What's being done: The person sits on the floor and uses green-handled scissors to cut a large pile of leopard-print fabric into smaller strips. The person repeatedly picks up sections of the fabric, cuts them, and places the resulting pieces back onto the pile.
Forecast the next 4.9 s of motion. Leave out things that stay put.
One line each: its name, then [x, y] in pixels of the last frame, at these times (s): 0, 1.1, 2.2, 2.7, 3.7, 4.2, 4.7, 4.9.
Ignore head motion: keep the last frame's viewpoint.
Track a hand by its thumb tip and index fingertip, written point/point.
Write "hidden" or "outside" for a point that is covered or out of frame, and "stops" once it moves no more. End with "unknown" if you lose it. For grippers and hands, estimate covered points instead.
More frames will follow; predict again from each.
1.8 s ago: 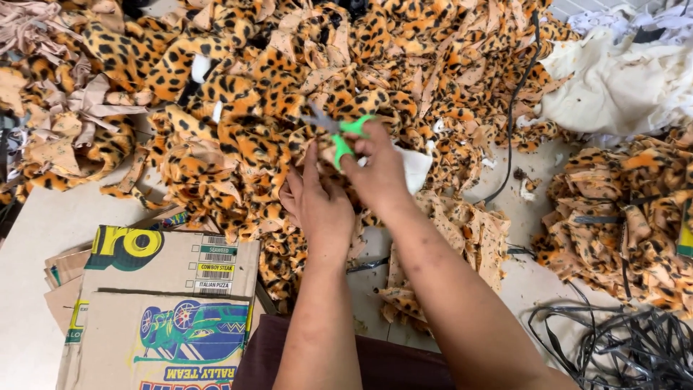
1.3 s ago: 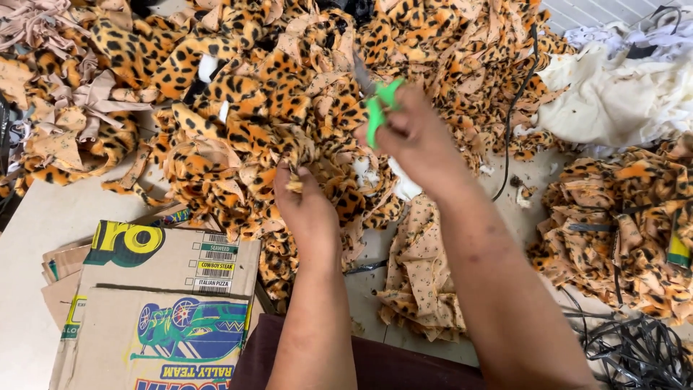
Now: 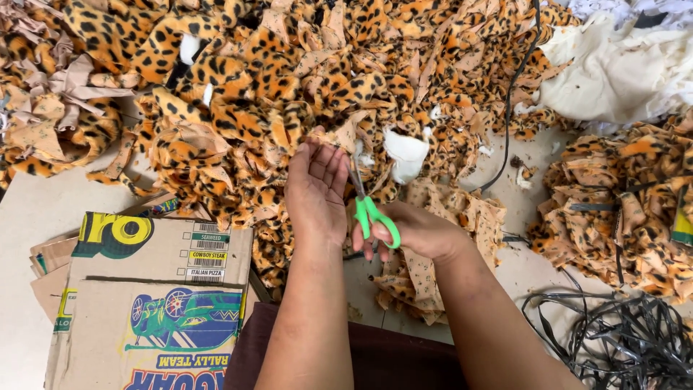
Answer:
green-handled scissors: [364, 202] [386, 161] [407, 140] [356, 183] [555, 209] [547, 267] [502, 249] [523, 254]
small leopard-print fabric scrap: [338, 135] [323, 137] [338, 138] [330, 142] [455, 190] [495, 278] [468, 264] hidden
left hand: [303, 145]/[320, 147] [318, 144]/[321, 139] [317, 140]/[321, 137] [316, 136]/[328, 128] [432, 178]/[428, 147] [471, 252]/[470, 231] [457, 263]/[463, 250] [396, 210]/[385, 201]
right hand: [370, 227]/[358, 245] [388, 179]/[363, 201] [385, 152]/[364, 162] [364, 190]/[347, 225] [555, 232]/[495, 225] [542, 283]/[501, 276] [490, 261]/[471, 257] [504, 264]/[482, 260]

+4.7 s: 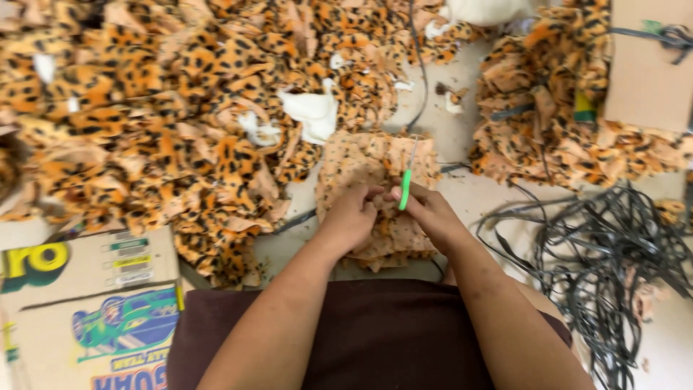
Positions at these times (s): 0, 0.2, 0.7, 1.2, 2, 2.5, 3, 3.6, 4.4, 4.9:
green-handled scissors: [408, 175] [421, 174] [371, 197] [232, 187] [330, 103] [463, 172] [444, 197] [472, 164] [451, 132] [386, 180]
wide leopard-print fabric piece: hidden hidden [172, 164] [180, 195] [320, 172] [417, 189] [415, 192] [419, 195] [419, 195] hidden
left hand: [373, 202]/[381, 189] [288, 167]/[276, 161] [119, 174]/[119, 172] [96, 208]/[97, 209] [220, 201]/[231, 156] [386, 188]/[386, 174] [405, 158]/[424, 155] [422, 227]/[427, 215] [410, 227]/[415, 197] [372, 199]/[368, 165]
right hand: [392, 190]/[388, 193] [400, 189]/[390, 192] [351, 220]/[343, 219] [208, 222]/[199, 211] [331, 134]/[330, 150] [446, 209]/[431, 207] [433, 204]/[429, 213] [461, 175]/[457, 173] [441, 151]/[448, 141] [370, 188]/[390, 162]

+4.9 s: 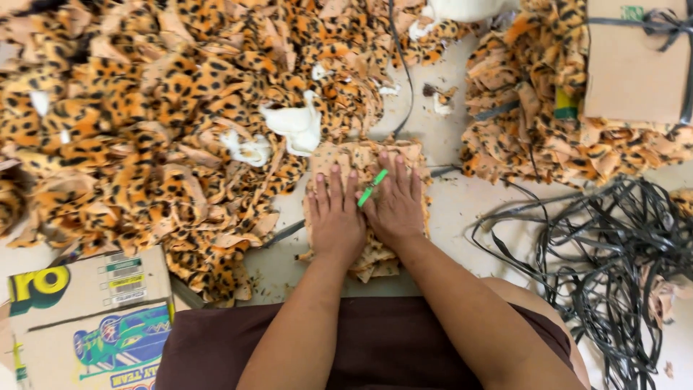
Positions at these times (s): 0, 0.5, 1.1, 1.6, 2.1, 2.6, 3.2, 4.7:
green-handled scissors: [372, 186] [382, 190] [252, 167] [101, 13] outside [64, 118] [26, 120] [166, 209]
left hand: [359, 207]/[353, 173] [352, 213]/[342, 176] [184, 190]/[186, 158] [171, 174]/[163, 137] [196, 152]/[155, 110] [152, 169]/[153, 157] [107, 190]/[116, 170] [66, 156]/[108, 164]
right hand: [356, 195]/[376, 168] [363, 200]/[374, 170] [247, 198]/[266, 194] [101, 50]/[100, 77] outside [64, 162]/[73, 157] [34, 156]/[32, 151] [157, 238]/[187, 244]

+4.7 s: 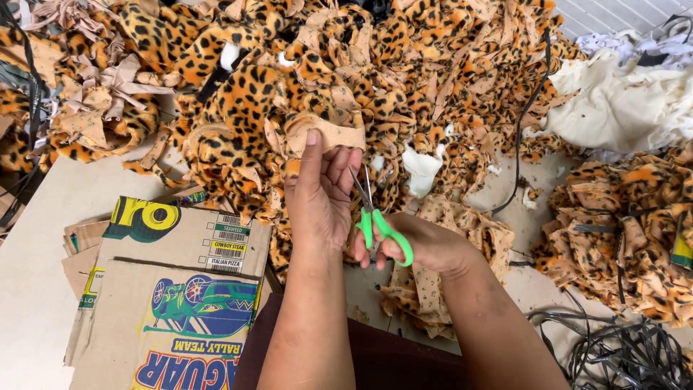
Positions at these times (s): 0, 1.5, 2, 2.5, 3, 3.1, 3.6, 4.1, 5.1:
green-handled scissors: [371, 214] [365, 189] [379, 186] [507, 183] [596, 306] [579, 315] [600, 313] [617, 303] [522, 236]
long leopard-print fabric piece: [319, 135] [309, 144] [309, 142] [410, 176] [526, 286] [525, 290] [516, 287] [546, 311] [475, 259]
left hand: [316, 135]/[333, 153] [331, 153]/[333, 149] [343, 137]/[334, 146] [457, 223]/[420, 232] [546, 295]/[498, 284] [554, 298]/[518, 285] [510, 298]/[510, 291] [501, 303]/[521, 289] [459, 264]/[449, 243]
right hand: [382, 244]/[355, 249] [364, 218]/[355, 226] [382, 211]/[364, 228] [487, 213]/[454, 196] [573, 329]/[543, 301] [559, 333]/[531, 306] [557, 318]/[582, 288] [579, 307]/[615, 296] [511, 256]/[520, 239]

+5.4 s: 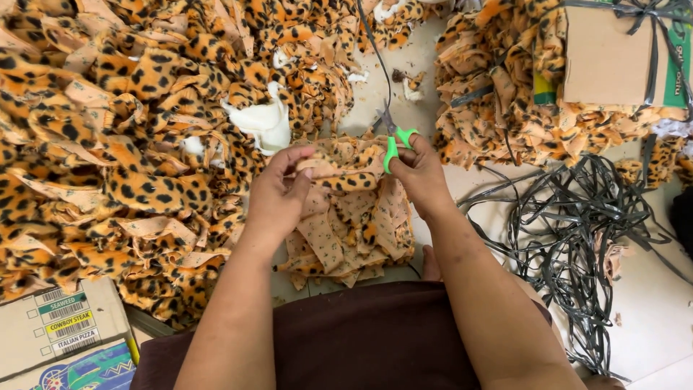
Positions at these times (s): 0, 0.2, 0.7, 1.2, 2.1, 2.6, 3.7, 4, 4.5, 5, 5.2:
green-handled scissors: [393, 135] [391, 135] [386, 150] [380, 174] [398, 127] [356, 126] [347, 123] [351, 117] [374, 114] [382, 140] [388, 160]
long leopard-print fabric piece: [346, 173] [348, 174] [350, 177] [355, 193] [353, 182] [347, 187] [349, 186] [349, 186] [341, 182] [342, 177] hidden
left hand: [306, 175]/[313, 152] [301, 176]/[307, 136] [320, 191]/[321, 180] [326, 216]/[340, 208] [362, 233]/[354, 203] [314, 161]/[308, 146] [322, 169]/[315, 158] [323, 170]/[315, 160] [301, 159]/[306, 159] [310, 169]/[296, 158] [346, 187]/[334, 155]
right hand: [387, 161]/[391, 136] [385, 162]/[392, 137] [379, 179]/[382, 151] [385, 193]/[384, 180] [378, 144]/[386, 130] [356, 153]/[362, 138] [357, 139]/[353, 113] [358, 137]/[352, 114] [382, 140]/[383, 124] [388, 165]/[402, 143] [364, 170]/[375, 148]

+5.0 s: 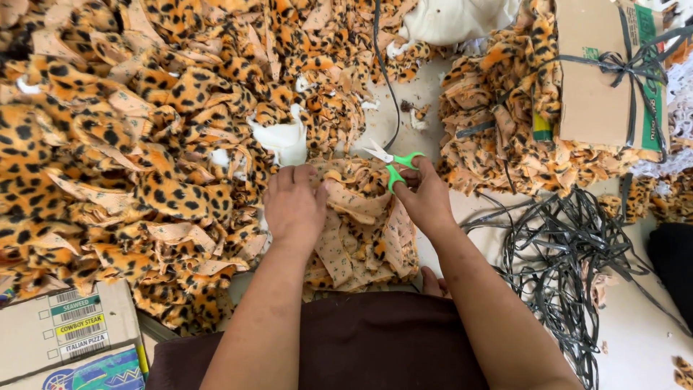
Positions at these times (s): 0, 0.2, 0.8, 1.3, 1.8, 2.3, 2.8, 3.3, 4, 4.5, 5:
green-handled scissors: [393, 163] [402, 181] [394, 204] [201, 195] [177, 188] outside [137, 68] [428, 126] [460, 187] [499, 204] [461, 215]
leopard-print fabric strip: hidden hidden hidden hidden hidden outside [127, 174] [322, 201] [398, 237] [417, 247] [403, 256]
left hand: [326, 186]/[313, 175] [363, 203]/[351, 174] [318, 208]/[314, 173] [83, 245]/[42, 215] [82, 211]/[62, 175] [76, 220]/outside [108, 213]/[117, 142] [307, 196]/[321, 180] [396, 260]/[387, 235] [393, 300]/[375, 246] [372, 305]/[358, 263]
right hand: [398, 186]/[411, 167] [379, 189]/[390, 169] [367, 206]/[375, 176] [198, 219]/[206, 187] [194, 212]/[197, 188] outside [140, 133]/[134, 103] [396, 155]/[392, 140] [421, 205]/[434, 177] [457, 220]/[469, 190] [436, 237]/[439, 207]

